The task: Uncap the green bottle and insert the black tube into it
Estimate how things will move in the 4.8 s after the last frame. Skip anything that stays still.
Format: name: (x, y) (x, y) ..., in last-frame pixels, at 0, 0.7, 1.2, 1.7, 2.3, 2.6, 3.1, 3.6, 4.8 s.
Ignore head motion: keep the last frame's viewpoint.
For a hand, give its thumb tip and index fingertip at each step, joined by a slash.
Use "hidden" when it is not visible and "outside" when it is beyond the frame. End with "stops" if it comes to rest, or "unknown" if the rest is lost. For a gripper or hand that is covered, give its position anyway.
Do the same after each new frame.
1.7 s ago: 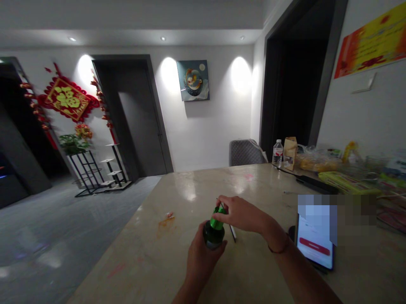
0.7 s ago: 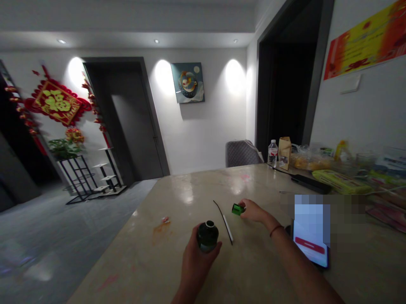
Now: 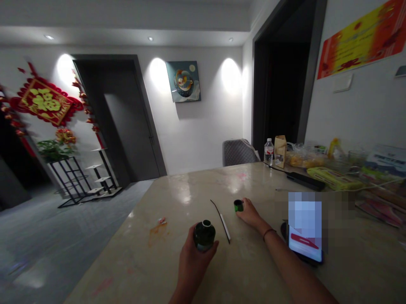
short white stick: (225, 227) (225, 227) (225, 227) (225, 227) (225, 227) (225, 227) (225, 227) hidden (207, 206)
left hand: (215, 241)/(202, 227) (213, 239)/(200, 226) (210, 237)/(197, 226) (211, 239)/(197, 221) (211, 242)/(201, 221) stops
right hand: (239, 212)/(239, 203) (219, 208)/(218, 200) (205, 247)/(199, 223) (206, 241)/(199, 216) (210, 239)/(204, 216) (212, 240)/(204, 214) (223, 220)/(224, 220) (226, 222)/(227, 219) (212, 194)/(212, 196)

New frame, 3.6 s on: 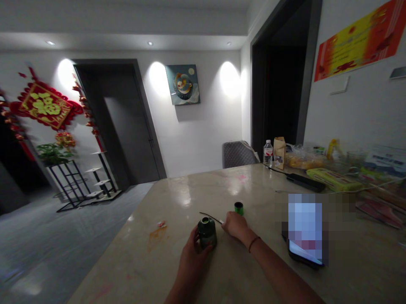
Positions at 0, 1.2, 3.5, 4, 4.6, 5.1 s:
thin black tube: (217, 220) (224, 225) (218, 210) (226, 187) (211, 198) (207, 206)
short white stick: hidden (206, 209) (205, 221) stops
right hand: (226, 225)/(227, 222) (212, 197)/(212, 198) (219, 212)/(217, 213) (222, 190)/(224, 188) (208, 210)/(206, 209) (216, 216)/(213, 213)

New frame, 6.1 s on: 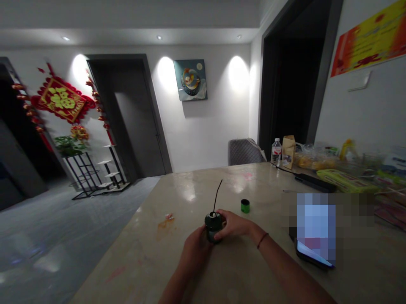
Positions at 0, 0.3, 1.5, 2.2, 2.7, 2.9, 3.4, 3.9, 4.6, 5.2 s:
dark green bottle: (214, 227) (215, 226) (218, 204) stops
shiny green bottle cap: (245, 206) (245, 206) (245, 206) (245, 206) (245, 206) (245, 206) (245, 206) (245, 206) (227, 195) (215, 188)
thin black tube: (216, 201) (216, 199) (220, 183) (222, 181) (222, 181) (222, 181) (220, 181) (213, 174) (221, 227) (221, 227)
short white stick: (213, 215) (213, 213) hidden hidden hidden hidden hidden hidden (238, 228) (238, 228)
left hand: (211, 244)/(210, 226) (209, 242)/(208, 226) (208, 243)/(209, 234) (203, 235)/(204, 220) (199, 232)/(205, 210) (201, 230)/(199, 210) (202, 228)/(201, 234) (204, 231)/(204, 236) stops
right hand: (216, 241)/(211, 218) (216, 238)/(211, 219) (219, 215)/(219, 199) (229, 213)/(232, 192) (241, 221)/(222, 206) (226, 207)/(225, 190) (215, 191)/(216, 191) (215, 180)/(215, 182) unknown

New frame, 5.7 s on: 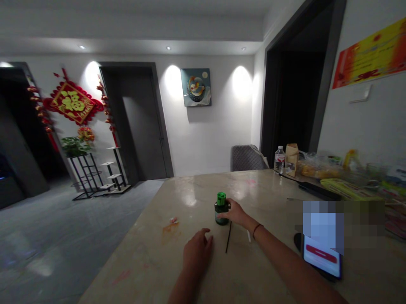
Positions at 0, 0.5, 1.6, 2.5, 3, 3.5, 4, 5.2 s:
dark green bottle: (221, 213) (215, 225) (213, 223) (216, 226) (220, 223) (219, 209) stops
thin black tube: (229, 231) (229, 231) (229, 231) (229, 231) (229, 231) (229, 231) (237, 227) (248, 216)
left hand: (211, 238)/(209, 232) (222, 234)/(212, 217) (218, 231)/(205, 214) (223, 235)/(209, 218) (221, 240)/(207, 223) (212, 235)/(206, 226) (211, 235)/(208, 227) (202, 216)/(208, 249)

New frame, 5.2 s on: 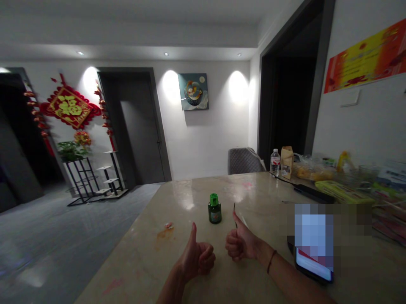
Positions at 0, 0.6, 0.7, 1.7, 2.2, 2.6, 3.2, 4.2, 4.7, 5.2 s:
dark green bottle: (214, 214) (215, 213) (214, 213) (202, 234) (207, 239) (207, 238) (207, 242) stops
shiny green bottle cap: (214, 199) (214, 199) (214, 200) (206, 214) (212, 217) (210, 217) (211, 222) (214, 223) stops
left hand: (195, 221)/(200, 254) (188, 231)/(190, 243) (187, 230)/(190, 242) (210, 237)/(199, 225) (215, 242)/(206, 228) (215, 241)/(205, 228) (216, 247)/(205, 232) (217, 250)/(205, 234) stops
right hand: (233, 213)/(238, 240) (210, 204)/(218, 195) (209, 210)/(216, 199) (202, 224)/(203, 216) (210, 214)/(211, 213) (216, 212)/(210, 202) (210, 221)/(208, 215) (214, 226)/(213, 217) (214, 222)/(210, 213) (216, 220)/(211, 213)

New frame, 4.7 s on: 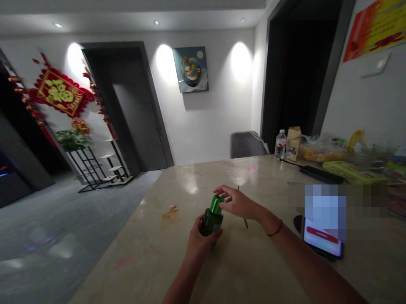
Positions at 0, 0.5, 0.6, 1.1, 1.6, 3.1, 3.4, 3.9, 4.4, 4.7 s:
shiny green bottle cap: (216, 204) (220, 204) (220, 205) (220, 204) (220, 203) (221, 203) (221, 201) (223, 196) (232, 192) (237, 201)
right hand: (217, 204)/(213, 195) (219, 201)/(214, 194) (217, 200)/(215, 194) (218, 202)/(215, 192) (220, 203)/(217, 193) (217, 208)/(213, 191) (219, 207)/(215, 193) (220, 202)/(218, 193) (230, 198)/(231, 186) (234, 200)/(232, 194)

